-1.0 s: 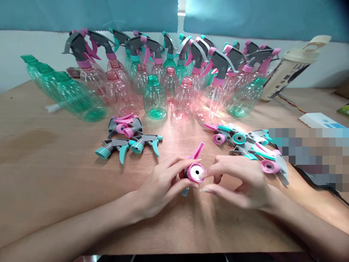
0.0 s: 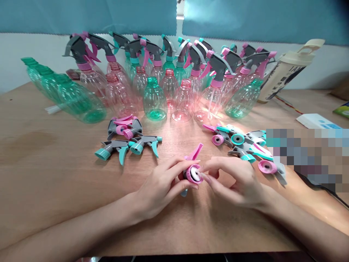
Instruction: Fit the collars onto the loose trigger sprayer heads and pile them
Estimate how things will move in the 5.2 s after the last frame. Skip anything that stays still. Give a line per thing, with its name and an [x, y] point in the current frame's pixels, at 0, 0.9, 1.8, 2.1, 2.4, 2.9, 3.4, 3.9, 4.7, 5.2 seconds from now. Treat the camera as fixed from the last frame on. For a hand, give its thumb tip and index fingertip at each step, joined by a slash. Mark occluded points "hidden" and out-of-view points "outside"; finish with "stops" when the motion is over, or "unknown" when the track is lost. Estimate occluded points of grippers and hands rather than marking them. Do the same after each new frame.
left hand: [195, 182]/[199, 167] [197, 187]/[199, 171] [195, 183]/[198, 171] [194, 185]/[200, 177] [197, 186]/[202, 173] [197, 188]/[200, 174] [198, 187]/[201, 173] [197, 186]/[199, 167] [188, 177]/[198, 165] [189, 176]/[196, 161]
right hand: [207, 178]/[201, 175] [205, 182]/[208, 179] [201, 177]/[201, 172] [201, 181]/[197, 176] [208, 179]/[202, 176] [206, 179]/[199, 177] [207, 182]/[201, 175] [202, 180]/[193, 175] [203, 172]/[206, 181] [221, 149]/[217, 146]

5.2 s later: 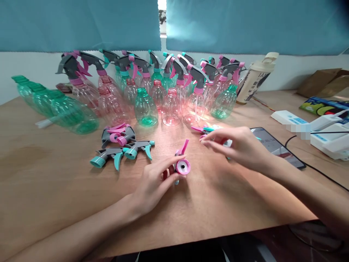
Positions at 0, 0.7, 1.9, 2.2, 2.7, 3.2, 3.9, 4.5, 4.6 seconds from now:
pink and grey trigger sprayer head: [181, 164] [182, 166] [199, 144] [202, 136] [199, 137] stops
teal and grey trigger sprayer head: [108, 156] [108, 156] [108, 156] [108, 156] [108, 156] [105, 159] [94, 175] [109, 176] [112, 171]
teal and grey trigger sprayer head: [139, 148] [139, 148] [139, 148] [139, 148] [139, 148] [139, 148] [126, 157] [134, 152] [134, 152]
left hand: [180, 174]/[185, 159] [181, 176]/[186, 161] [202, 154]/[206, 143] [203, 144]/[210, 130] [173, 155]/[179, 149] [98, 162]/[105, 154] [89, 178]/[106, 160] [114, 183]/[121, 174] [117, 179]/[124, 167]
right hand: [205, 146]/[203, 145] [212, 150]/[207, 144] [225, 143]/[225, 129] [221, 143]/[218, 131] [197, 161]/[196, 139] [187, 152]/[189, 134] [130, 177]/[128, 151] [144, 180]/[141, 144] [163, 176]/[159, 143]

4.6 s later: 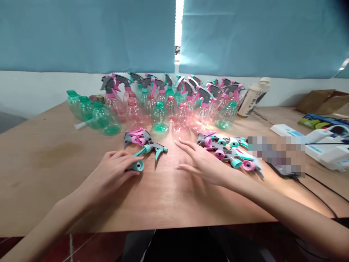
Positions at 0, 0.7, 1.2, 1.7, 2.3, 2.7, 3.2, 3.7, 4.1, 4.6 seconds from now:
teal and grey trigger sprayer head: [135, 164] [196, 149] [166, 147] [182, 156] [183, 157] [183, 157] [185, 160] stops
white gasket disc: [140, 166] [198, 149] [170, 147] [184, 158] [186, 157] [186, 158] [188, 161] stops
left hand: [139, 170]/[144, 162] [200, 156]/[201, 145] [171, 152]/[171, 143] [184, 163]/[185, 151] [187, 163]/[188, 154] [188, 163]/[190, 155] [186, 165]/[192, 156] [186, 167]/[193, 156] [186, 167]/[193, 160] [187, 167]/[192, 160]
right hand: [177, 168]/[174, 142] [203, 144]/[203, 141] [194, 149]/[198, 146] [196, 151]/[195, 149] [193, 161]/[187, 156] [192, 162]/[187, 157] [192, 164]/[189, 159] [192, 164]/[189, 160] [192, 164]/[189, 160] [196, 167]/[189, 166]

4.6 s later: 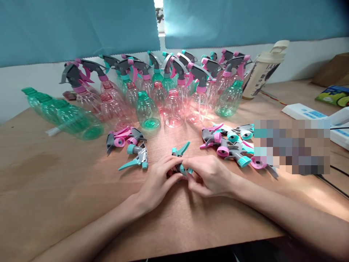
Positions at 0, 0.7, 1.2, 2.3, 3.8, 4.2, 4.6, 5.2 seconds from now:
teal and grey trigger sprayer head: [181, 164] [179, 163] [178, 163] [172, 155] [172, 157] [172, 157] [176, 162] [176, 162]
white gasket disc: [185, 168] [185, 166] [188, 163] [189, 161] [192, 162] [187, 163] [179, 163] [178, 164]
left hand: [183, 174]/[188, 164] [182, 172]/[187, 159] [182, 171]/[187, 159] [175, 162]/[175, 154] [177, 164]/[176, 155] [177, 165]/[177, 156] [181, 171]/[182, 161] [182, 172]/[183, 162]
right hand: [192, 177]/[183, 176] [187, 171]/[189, 172] [189, 169]/[189, 165] [187, 170]/[191, 170] [191, 164]/[196, 162] [190, 164]/[193, 166] [178, 161]/[179, 163] [181, 164]/[180, 151]

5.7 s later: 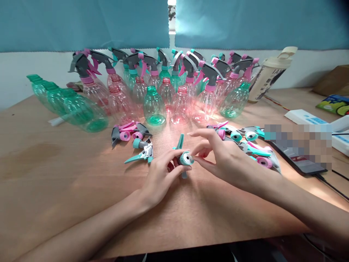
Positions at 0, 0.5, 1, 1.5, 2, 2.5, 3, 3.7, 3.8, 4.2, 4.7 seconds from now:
teal and grey trigger sprayer head: [183, 158] [185, 159] [185, 160] [184, 159] [184, 159] [182, 155] [182, 157] [237, 119] [244, 128] [231, 131] [231, 131]
left hand: [189, 166]/[190, 157] [190, 168]/[192, 159] [188, 167]/[193, 156] [188, 167]/[192, 153] [189, 168]/[194, 156] [188, 165]/[191, 153] [191, 167]/[192, 155] [244, 140]/[256, 133] [239, 140]/[253, 136] [216, 136]/[219, 136] [138, 150]/[142, 145]
right hand: [198, 158]/[189, 138] [198, 162]/[191, 139] [198, 161]/[189, 146] [191, 156]/[187, 150] [194, 157]/[194, 165] [194, 160]/[192, 154] [194, 161]/[187, 160] [280, 206]/[269, 198] [288, 210]/[278, 203] [281, 205]/[270, 198] [197, 180]/[197, 178]

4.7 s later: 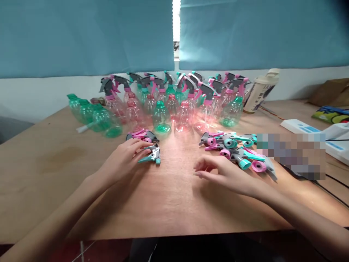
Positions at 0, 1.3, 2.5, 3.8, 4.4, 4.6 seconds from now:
teal and grey trigger sprayer head: [151, 155] [176, 171] [177, 180] [181, 179] stops
left hand: [149, 151]/[152, 148] [184, 173]/[189, 165] [186, 184]/[192, 170] [189, 180]/[194, 169] [190, 178]/[195, 169] [190, 181]/[195, 169]
right hand: [197, 175]/[197, 175] [182, 173]/[176, 157] [186, 179]/[177, 162] [187, 179]/[180, 158] [188, 177]/[181, 162] [187, 177]/[180, 162]

